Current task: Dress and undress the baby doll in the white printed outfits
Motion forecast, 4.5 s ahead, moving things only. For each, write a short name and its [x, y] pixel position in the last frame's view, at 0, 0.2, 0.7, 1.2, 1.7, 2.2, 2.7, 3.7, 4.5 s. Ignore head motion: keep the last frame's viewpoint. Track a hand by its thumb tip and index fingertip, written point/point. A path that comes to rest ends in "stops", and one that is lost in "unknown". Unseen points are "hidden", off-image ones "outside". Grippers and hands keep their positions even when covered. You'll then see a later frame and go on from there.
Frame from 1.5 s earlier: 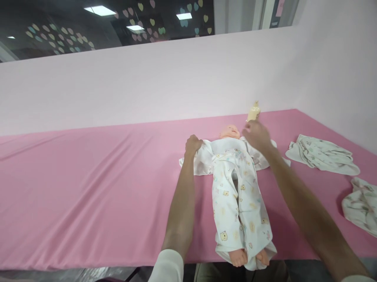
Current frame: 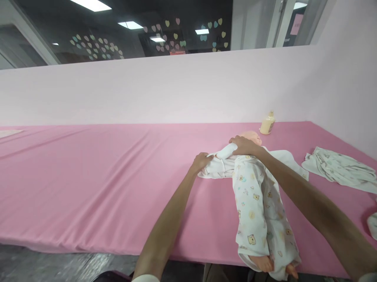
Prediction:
baby doll: [253, 161] [253, 162] [252, 159] [255, 159] [250, 161] [251, 161] [250, 165] [246, 162] [245, 161]
white baby top with bear print: [219, 167] [219, 167] [219, 169] [219, 169] [214, 170] [278, 160] [281, 161] [287, 168] [292, 171]
left hand: [213, 157]/[207, 161] [214, 156]/[208, 160] [212, 156]/[208, 161] [211, 161]/[206, 164] [209, 160]/[209, 161] [202, 152]/[202, 153] [268, 155]/[267, 152] [282, 164]/[280, 164] [285, 166]/[286, 166]
right hand: [235, 152]/[230, 144] [233, 152]/[229, 147] [219, 158]/[217, 158] [225, 152]/[222, 151] [212, 158]/[211, 153] [298, 156]/[295, 159] [309, 165]/[303, 160] [295, 165]/[292, 164] [297, 163]/[298, 169]

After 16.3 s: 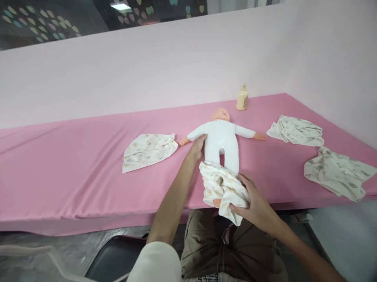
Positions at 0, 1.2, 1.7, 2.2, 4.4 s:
white baby pants with bear print: [224, 190] [233, 204] [232, 209] [226, 215] [270, 162]
left hand: [208, 135]/[214, 139] [218, 210]/[213, 209] [220, 210]/[214, 210] [217, 209]/[215, 201] [191, 204]/[198, 208]
right hand: [233, 205]/[237, 175] [237, 207]/[233, 192] [246, 214]/[241, 203] [244, 219]/[237, 206] [274, 149]/[272, 138]

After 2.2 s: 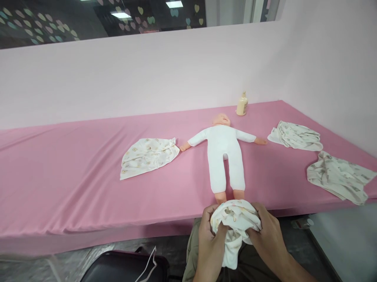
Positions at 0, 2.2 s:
white baby pants with bear print: [236, 223] [282, 166]
left hand: [227, 217]/[222, 208] [212, 211]/[214, 215]
right hand: [254, 227]/[246, 213] [286, 153]/[283, 142]

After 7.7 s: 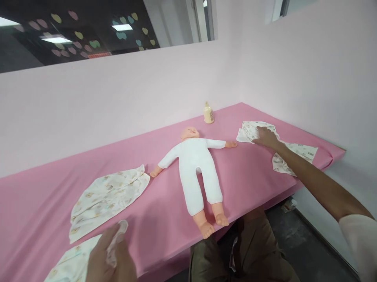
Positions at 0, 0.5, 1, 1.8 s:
white baby pants with bear print: [82, 259] outside stops
white baby top with green patch: [254, 132] [248, 125] [226, 116] [171, 206]
left hand: [123, 236]/[119, 225] [171, 185]/[172, 177] [203, 140]/[198, 132] [167, 174]/[171, 171]
right hand: [254, 141]/[256, 131] [248, 114]/[246, 111] [241, 69]/[247, 54] [199, 187]/[200, 183]

